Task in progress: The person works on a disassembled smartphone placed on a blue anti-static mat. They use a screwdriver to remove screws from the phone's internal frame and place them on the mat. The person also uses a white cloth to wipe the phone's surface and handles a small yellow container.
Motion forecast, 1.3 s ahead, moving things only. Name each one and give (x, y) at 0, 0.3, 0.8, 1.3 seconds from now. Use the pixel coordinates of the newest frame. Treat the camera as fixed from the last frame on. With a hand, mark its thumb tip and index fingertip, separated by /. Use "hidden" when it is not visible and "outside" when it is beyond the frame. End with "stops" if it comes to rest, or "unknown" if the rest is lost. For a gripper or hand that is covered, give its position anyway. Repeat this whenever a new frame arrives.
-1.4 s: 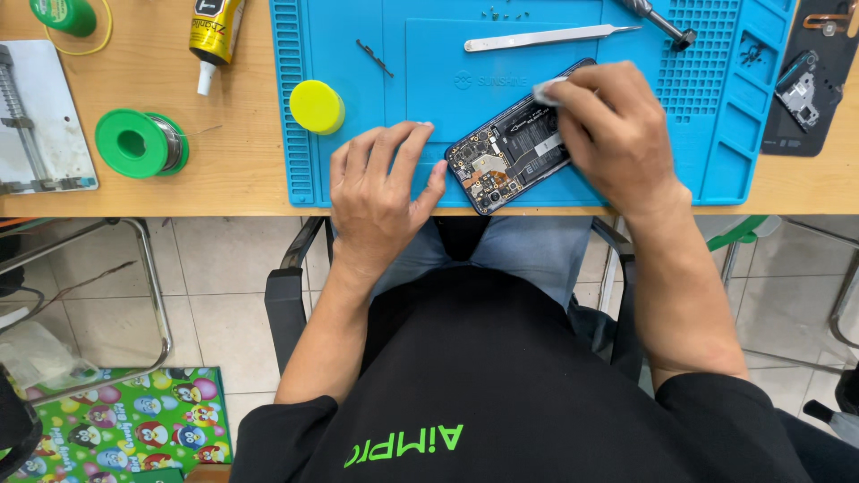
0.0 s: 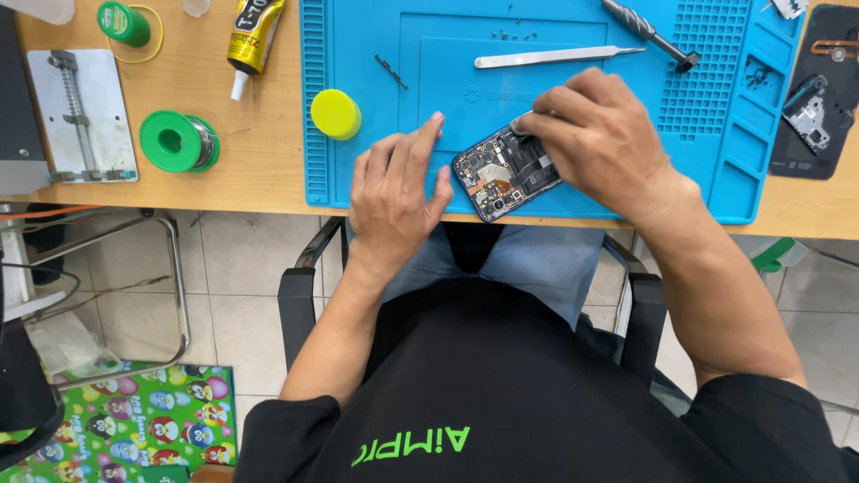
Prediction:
small white cloth: (519, 126) (524, 122) (539, 114) (588, 87)
right hand: (530, 116)/(520, 122) (541, 109)/(524, 118) (555, 111)/(539, 111) (605, 91)/(585, 83)

